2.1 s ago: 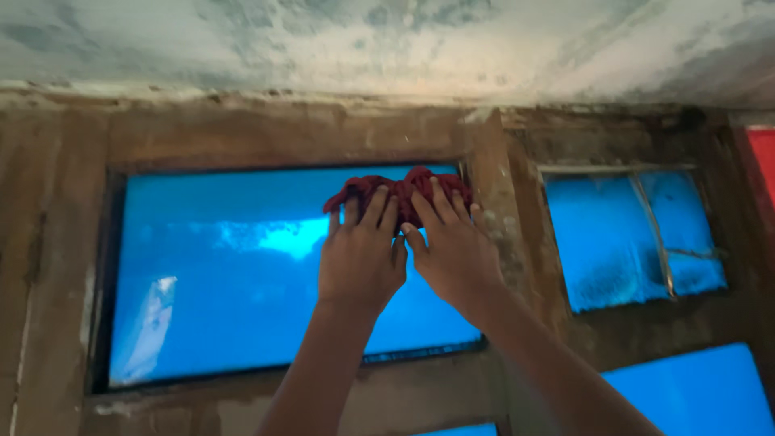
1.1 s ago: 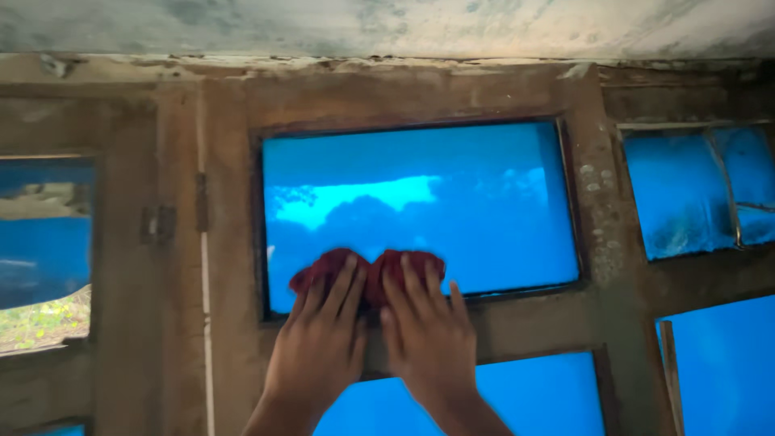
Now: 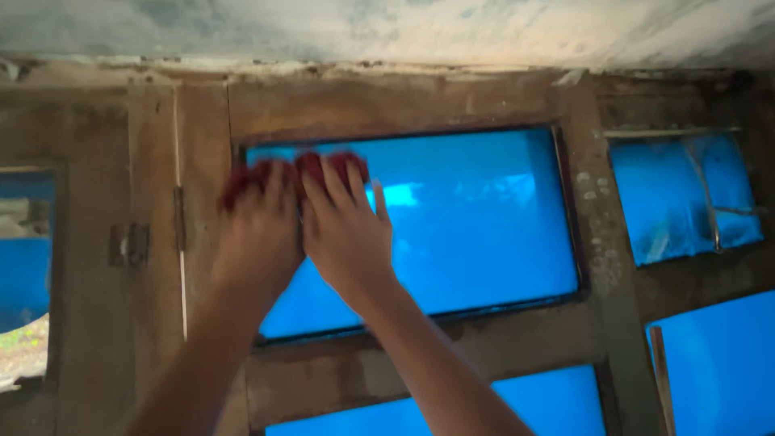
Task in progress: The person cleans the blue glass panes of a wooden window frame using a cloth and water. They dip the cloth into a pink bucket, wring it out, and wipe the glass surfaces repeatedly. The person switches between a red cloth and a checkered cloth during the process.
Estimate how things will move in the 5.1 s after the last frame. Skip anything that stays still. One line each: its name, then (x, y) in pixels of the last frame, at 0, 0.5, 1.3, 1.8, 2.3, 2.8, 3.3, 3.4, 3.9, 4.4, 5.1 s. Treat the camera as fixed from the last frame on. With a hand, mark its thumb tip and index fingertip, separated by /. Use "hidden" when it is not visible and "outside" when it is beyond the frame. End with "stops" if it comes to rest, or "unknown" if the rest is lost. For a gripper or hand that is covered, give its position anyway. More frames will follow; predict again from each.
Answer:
dark red cloth: (297, 176) (389, 173) (495, 190) (509, 158) (382, 210) (323, 246) (314, 286) (320, 303) (324, 301) (404, 282) outside
left hand: (297, 227)/(292, 186) (386, 219)/(374, 180) (470, 243)/(478, 198) (493, 219)/(502, 175) (342, 259)/(362, 217) (286, 289)/(303, 238) (295, 336)/(303, 305) (303, 348)/(307, 324) (301, 334)/(309, 321) (339, 351)/(373, 315) outside/(752, 432)
right hand: (315, 225)/(314, 187) (398, 214)/(401, 179) (504, 228)/(505, 194) (516, 202)/(523, 169) (406, 247)/(407, 204) (333, 278)/(336, 236) (348, 325)/(331, 289) (358, 348)/(333, 311) (366, 338)/(331, 305) (464, 303)/(433, 272) outside

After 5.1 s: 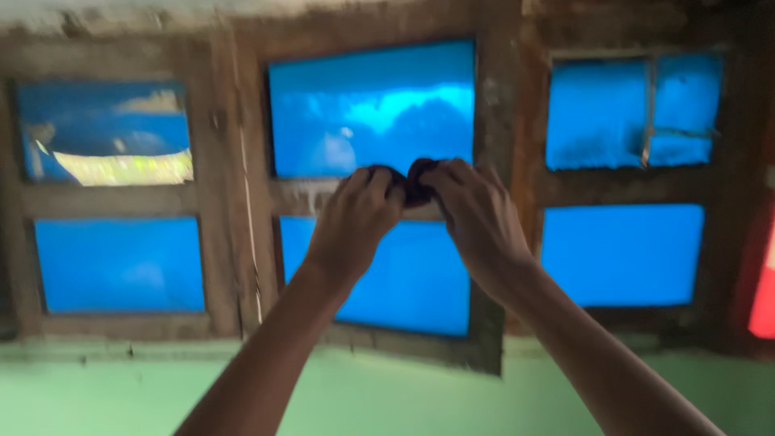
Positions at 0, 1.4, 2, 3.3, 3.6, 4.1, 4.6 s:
dark red cloth: (409, 185) outside outside outside outside outside outside
left hand: (378, 212)/(390, 202) outside outside outside outside outside outside
right hand: (442, 205)/(427, 183) outside outside outside outside outside outside

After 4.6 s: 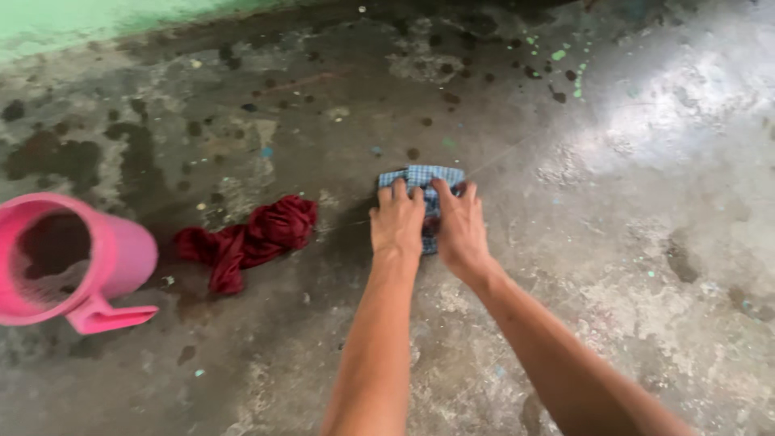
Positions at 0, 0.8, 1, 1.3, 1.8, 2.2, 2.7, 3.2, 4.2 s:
blue checkered cloth: (423, 203) (449, 153) outside hidden hidden hidden hidden hidden hidden
left hand: (411, 220)/(413, 198) (435, 162)/(410, 148) outside unknown
right hand: (435, 220)/(439, 179) (476, 158)/(484, 110) outside unknown

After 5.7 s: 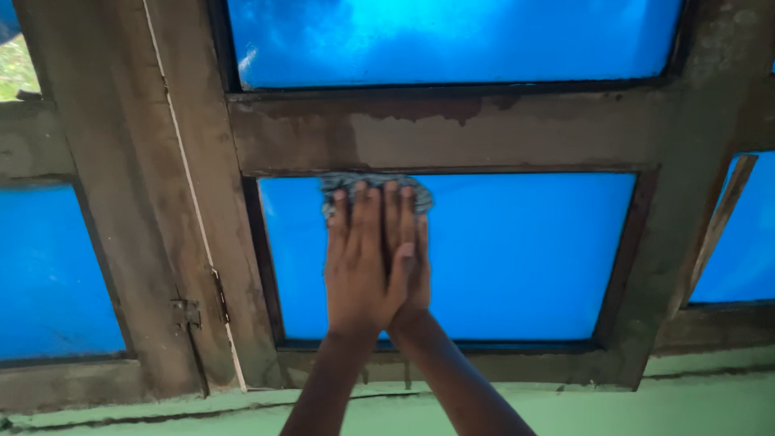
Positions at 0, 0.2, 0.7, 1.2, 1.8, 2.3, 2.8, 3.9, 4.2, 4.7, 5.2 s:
blue checkered cloth: (375, 196) (308, 208) (300, 259) (378, 284) (552, 281) (564, 237) (487, 194) (307, 285) (299, 221) (304, 200) (410, 197)
left hand: (405, 245)/(368, 193) (336, 253)/(306, 208) (326, 307)/(293, 263) (417, 326)/(379, 283) (590, 331)/(566, 280) (598, 296)/(589, 240) (509, 254)/(497, 192) (321, 337)/(296, 285) (332, 274)/(293, 225) (356, 243)/(307, 192) (456, 246)/(412, 191)
right hand: (349, 244)/(363, 196) (311, 253)/(308, 209) (293, 292)/(282, 259) (359, 330)/(363, 285) (568, 316)/(542, 284) (583, 289)/(556, 248) (514, 247)/(503, 186) (294, 324)/(295, 283) (301, 279)/(299, 235) (335, 249)/(328, 201) (418, 255)/(411, 202)

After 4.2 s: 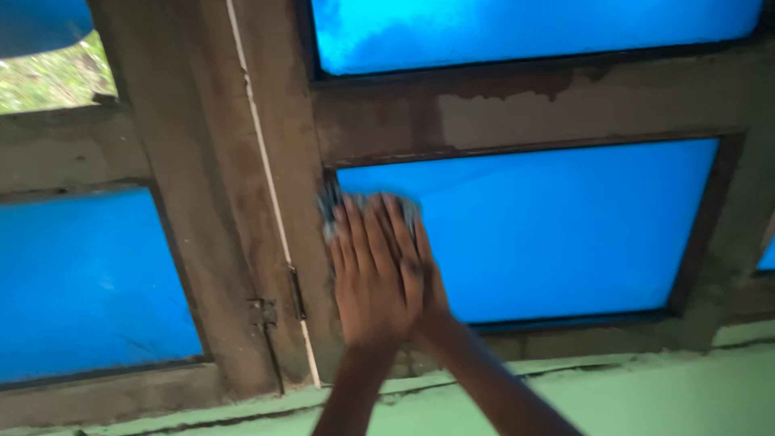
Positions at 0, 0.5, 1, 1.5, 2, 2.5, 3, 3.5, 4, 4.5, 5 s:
blue checkered cloth: (367, 211) (381, 188) (484, 180) (658, 172) (640, 180) (427, 212) (380, 214) (558, 211) (640, 207) (507, 217) (379, 249)
left hand: (407, 262)/(364, 215) (434, 228)/(382, 180) (532, 227)/(486, 174) (696, 227)/(674, 162) (656, 253)/(654, 186) (449, 278)/(427, 219) (418, 268)/(381, 218) (603, 269)/(567, 215) (639, 273)/(632, 217) (499, 279)/(493, 229) (381, 308)/(365, 261)
right hand: (370, 270)/(365, 225) (416, 235)/(406, 187) (495, 238)/(490, 184) (626, 221)/(649, 169) (591, 236)/(634, 187) (409, 267)/(430, 221) (384, 265)/(386, 216) (547, 257)/(564, 214) (610, 259)/(640, 213) (491, 274)/(504, 225) (384, 305)/(379, 258)

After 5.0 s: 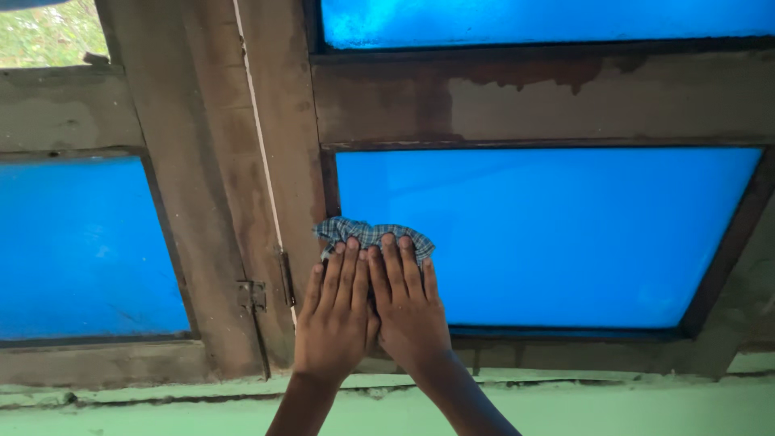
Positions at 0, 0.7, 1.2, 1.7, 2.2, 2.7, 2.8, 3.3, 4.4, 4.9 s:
blue checkered cloth: (374, 242) (436, 264) (559, 264) (628, 263) (647, 217) (668, 161) (668, 158) (564, 158) (360, 200) (370, 258)
left hand: (372, 303)/(358, 254) (451, 318)/(430, 272) (574, 319)/(553, 273) (634, 320)/(631, 272) (653, 279)/(655, 227) (652, 236)/(666, 170) (647, 236)/(660, 169) (536, 235)/(548, 173) (355, 267)/(339, 219) (358, 315)/(349, 274)
right hand: (376, 300)/(374, 251) (457, 316)/(442, 270) (569, 313)/(564, 270) (629, 311)/(636, 264) (642, 277)/(666, 223) (625, 229)/(677, 167) (617, 227)/(673, 166) (523, 224)/(565, 170) (355, 270)/(358, 208) (365, 318)/(369, 265)

